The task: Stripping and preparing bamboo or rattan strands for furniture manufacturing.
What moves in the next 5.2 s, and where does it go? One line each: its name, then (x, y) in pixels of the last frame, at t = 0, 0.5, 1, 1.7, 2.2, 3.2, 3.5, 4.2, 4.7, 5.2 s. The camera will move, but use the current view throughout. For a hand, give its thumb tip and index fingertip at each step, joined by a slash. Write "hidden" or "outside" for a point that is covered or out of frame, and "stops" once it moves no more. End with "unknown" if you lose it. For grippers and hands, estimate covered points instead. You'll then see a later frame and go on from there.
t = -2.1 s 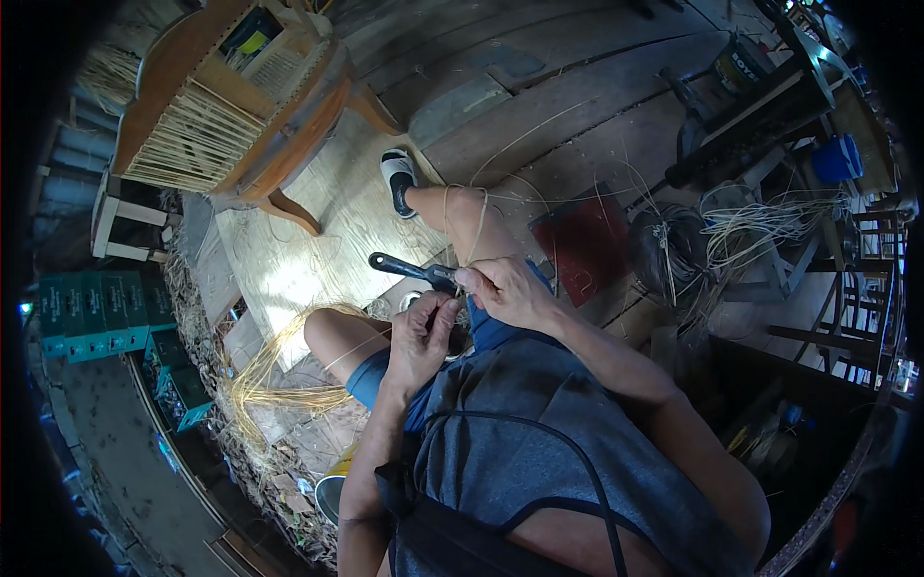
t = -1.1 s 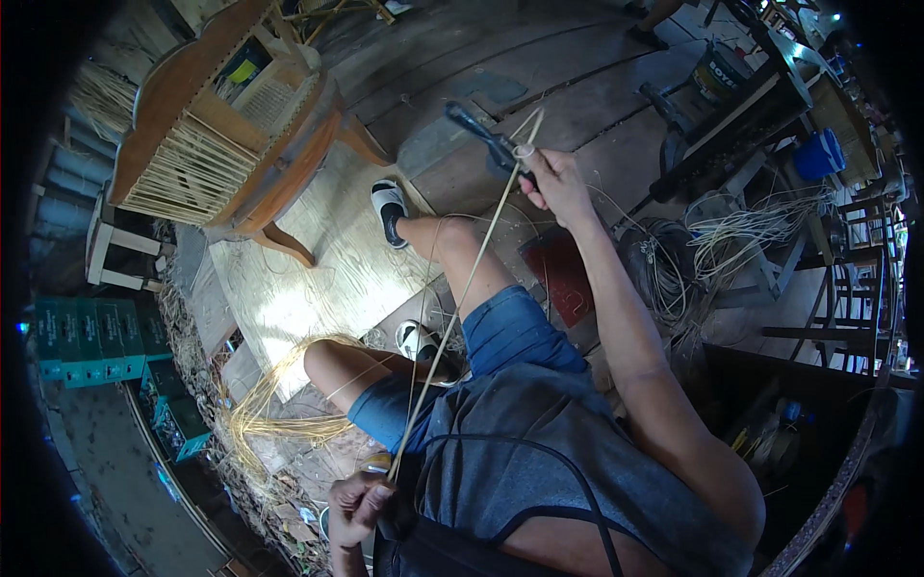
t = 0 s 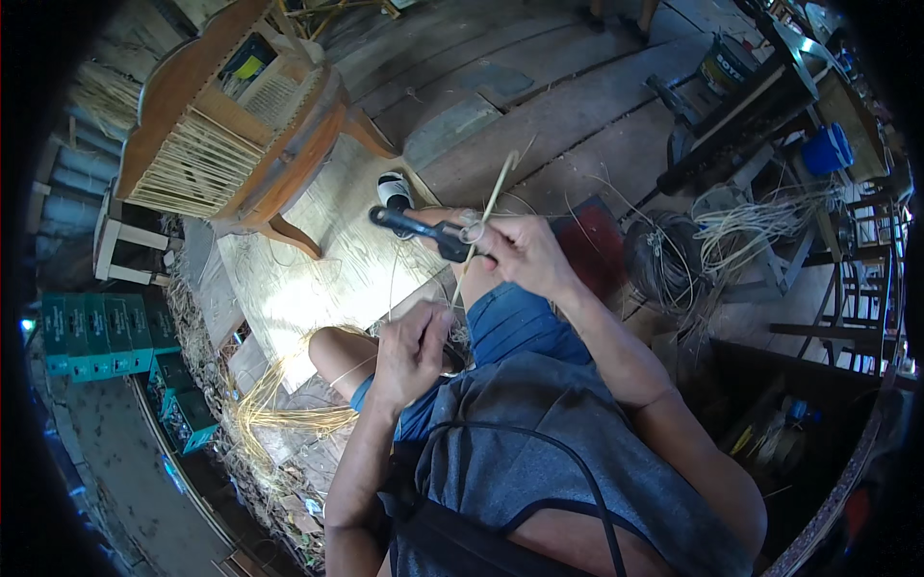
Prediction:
black metal spokeshave: (450, 239) (521, 105) (436, 208) (455, 103) (529, 22) outside outside (519, 324) (448, 307) (562, 292)
long pale rattan strand: (463, 274) (475, 253) (474, 202) (436, 225) (355, 325) (355, 215) (355, 151) (370, 343) (387, 330) (404, 316)
left hand: (445, 319)/(445, 321) (368, 456)/(369, 460) (463, 243)/(456, 260) (376, 434)/(377, 440) (304, 452)/(314, 459) (264, 392)/(269, 390) (265, 359)/(270, 349) (360, 360)/(370, 359) (367, 349)/(374, 340) (389, 351)/(396, 349)
right hand: (475, 229)/(477, 248) (543, 104)/(539, 135) (470, 218)/(483, 228) (480, 95)/(482, 122) (552, 18)/(551, 46) outside outside (528, 311)/(545, 325) (468, 294)/(469, 315) (574, 285)/(573, 293)

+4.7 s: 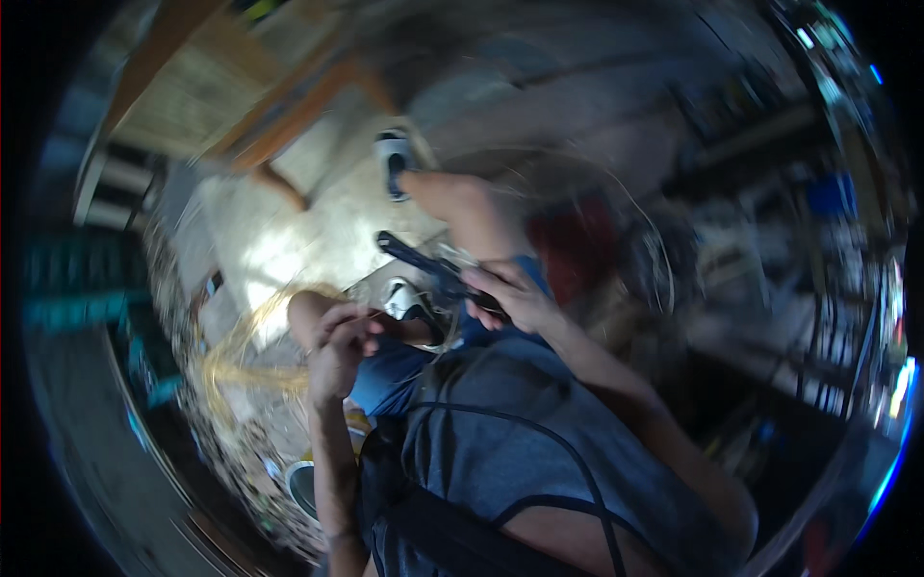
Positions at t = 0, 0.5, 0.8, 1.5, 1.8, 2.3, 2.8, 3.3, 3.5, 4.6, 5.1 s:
black metal spokeshave: (448, 280) (552, 277) (556, 290) (550, 298) (550, 298) hidden hidden hidden hidden hidden hidden
long pale rattan strand: (378, 296) (397, 283) (403, 284) (486, 207) (406, 270) (405, 286) (377, 275) (389, 288) (396, 303) (413, 315) (412, 306)
yellow-handled snips: hidden (720, 439) (720, 439) (720, 439) (672, 429) (456, 359) (421, 320) (356, 373) (339, 389) (336, 410) (365, 373)
left hand: (356, 316)/(365, 307) (378, 320)/(385, 317) (396, 307)/(398, 304) (403, 282)/(410, 274) (394, 300)/(399, 291) (389, 318)/(398, 313) (361, 298)/(369, 305) (352, 319)/(367, 318) (364, 336)/(374, 331) (379, 344)/(396, 341) (384, 340)/(399, 337)
right hand: (474, 270)/(471, 291) (565, 272)/(562, 279) (557, 306)/(561, 307) (705, 403)/(708, 403) (718, 387)/(723, 378) (494, 331)/(479, 319) (446, 284)/(431, 260) (369, 333)/(344, 316) (379, 344)/(352, 323) (396, 355)/(375, 327) (446, 298)/(422, 279)

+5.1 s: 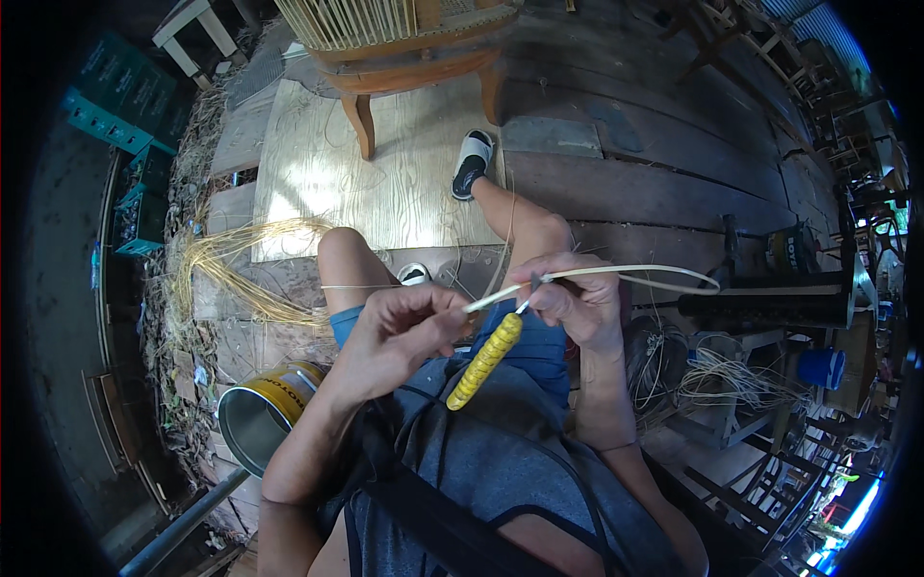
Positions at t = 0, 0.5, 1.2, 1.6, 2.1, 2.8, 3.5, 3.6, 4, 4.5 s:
long pale rattan strand: (505, 293) (528, 278) (520, 276) (516, 285) (516, 284) (516, 275) (515, 285) (525, 274) (513, 278) (522, 280)
yellow-handled snips: (510, 325) (481, 334) (487, 323) (482, 334) (467, 349) (514, 311) (520, 324) (502, 333) (546, 310) (568, 298)
left hand: (462, 310)/(470, 314) (476, 300)/(481, 313) (454, 293)/(458, 278) (462, 303)/(466, 315) (466, 300)/(472, 312) (475, 281)/(475, 295) (480, 296)/(483, 305) (484, 291)/(490, 299) (450, 313)/(457, 315) (447, 303)/(457, 312)
right hand: (545, 300)/(527, 275) (502, 314)/(485, 289) (506, 301)/(492, 277) (514, 301)/(503, 282) (496, 317)/(488, 297) (536, 281)/(529, 262) (539, 287)/(534, 265) (515, 302)/(510, 276) (561, 268)/(556, 258) (561, 265)/(552, 261)

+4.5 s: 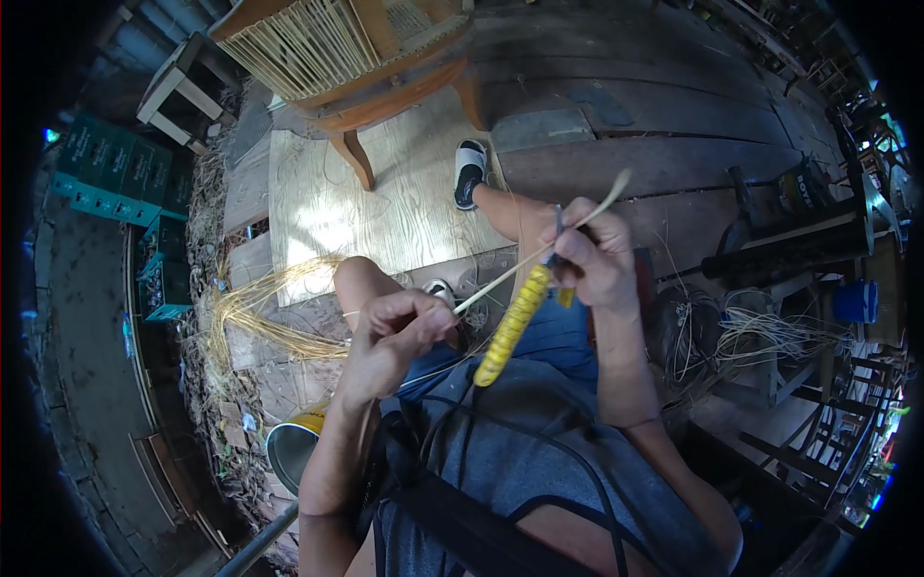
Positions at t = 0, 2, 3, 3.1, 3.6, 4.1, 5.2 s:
long pale rattan strand: (505, 276) (543, 223) (570, 244) (572, 241) (561, 243) (573, 238) (543, 261)
yellow-handled snips: (537, 283) (595, 208) (527, 302) (538, 293) (541, 286) (521, 307) (529, 305)
left hand: (441, 310)/(453, 317) (397, 332)/(400, 338) (528, 257)/(537, 264) (527, 260)/(534, 267) (520, 258)/(529, 271) (521, 257)/(527, 271) (517, 260)/(520, 277)
right hand: (538, 253)/(531, 251) (620, 169)/(598, 182) (556, 263)/(551, 252) (573, 248)/(566, 238) (569, 247)/(568, 239) (550, 263)/(544, 258) (572, 250)/(558, 245)

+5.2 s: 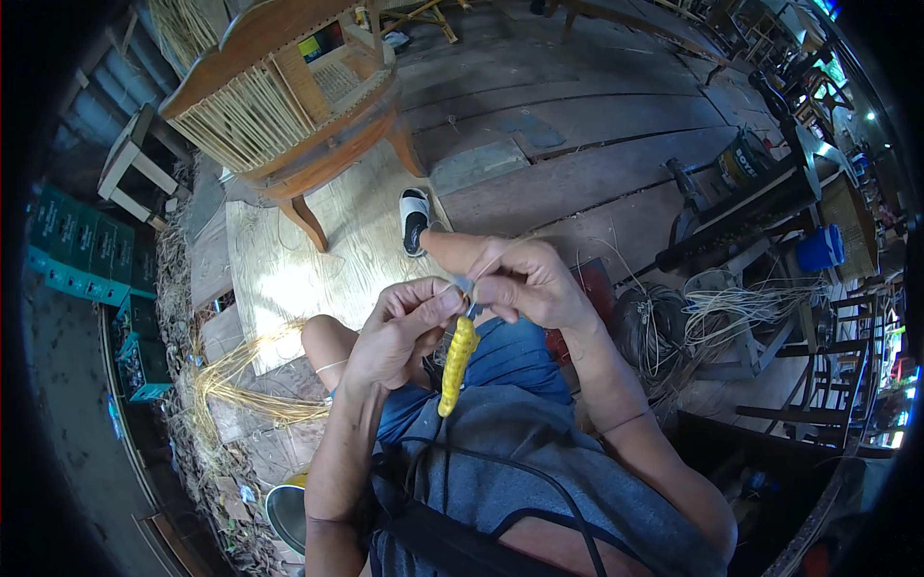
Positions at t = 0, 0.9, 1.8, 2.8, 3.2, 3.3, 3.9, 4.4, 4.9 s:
long pale rattan strand: (471, 288) (454, 234) (484, 273) (482, 280) (472, 298) (469, 292) (532, 216) (511, 191) (462, 216)
yellow-handled snips: (465, 330) (542, 258) (457, 339) (453, 345) (484, 308) (478, 313) (703, 168) (761, 143) (434, 281)
left hand: (447, 292)/(455, 307) (401, 297)/(412, 298) (443, 311)/(454, 310) (442, 301)/(454, 302) (433, 322)/(444, 320) (437, 317)/(448, 314) (300, 271)/(300, 259) (395, 301)/(391, 301) (413, 271)/(418, 271)
right hand: (493, 273)/(482, 272) (543, 227)/(521, 212) (468, 304)/(457, 287) (461, 316)/(463, 304) (498, 276)/(499, 270) (491, 277)/(494, 271) (721, 146)/(707, 138) (774, 127)/(764, 114) (433, 221)/(423, 246)

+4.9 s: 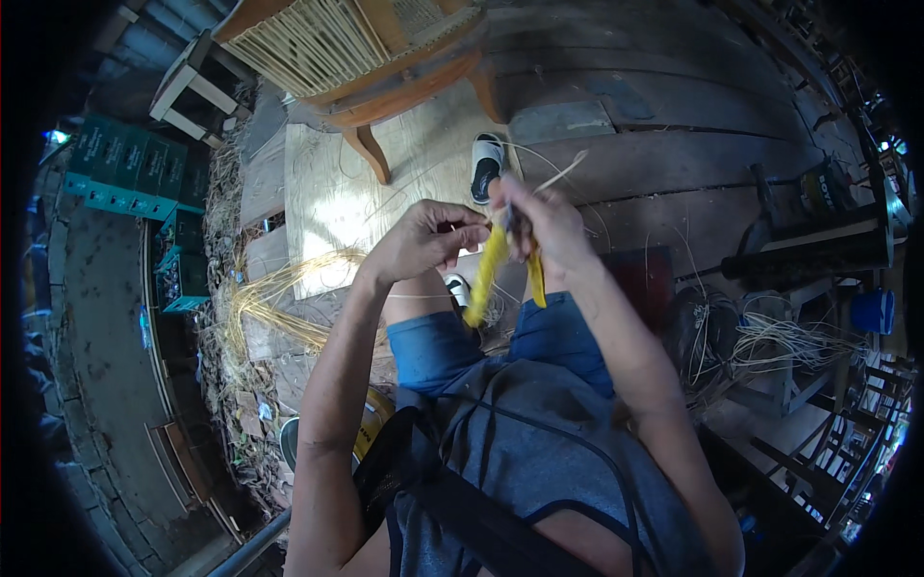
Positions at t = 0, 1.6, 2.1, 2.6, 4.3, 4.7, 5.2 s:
long pale rattan strand: (549, 183) (585, 155) (634, 159) (473, 202) (265, 132) hidden hidden
left hand: (484, 233)/(489, 234) (185, 57)/(316, 3) (483, 167)/(482, 162) (347, 256)/(351, 249) (215, 191)/(194, 169) (417, 324)/(391, 321) (394, 296)/(392, 299)
right hand: (516, 182)/(499, 206) (684, 359)/(679, 354) (705, 243)/(688, 244) (620, 160)/(602, 124) (347, 205)/(352, 203) (489, 252)/(488, 250) (481, 263)/(480, 259)

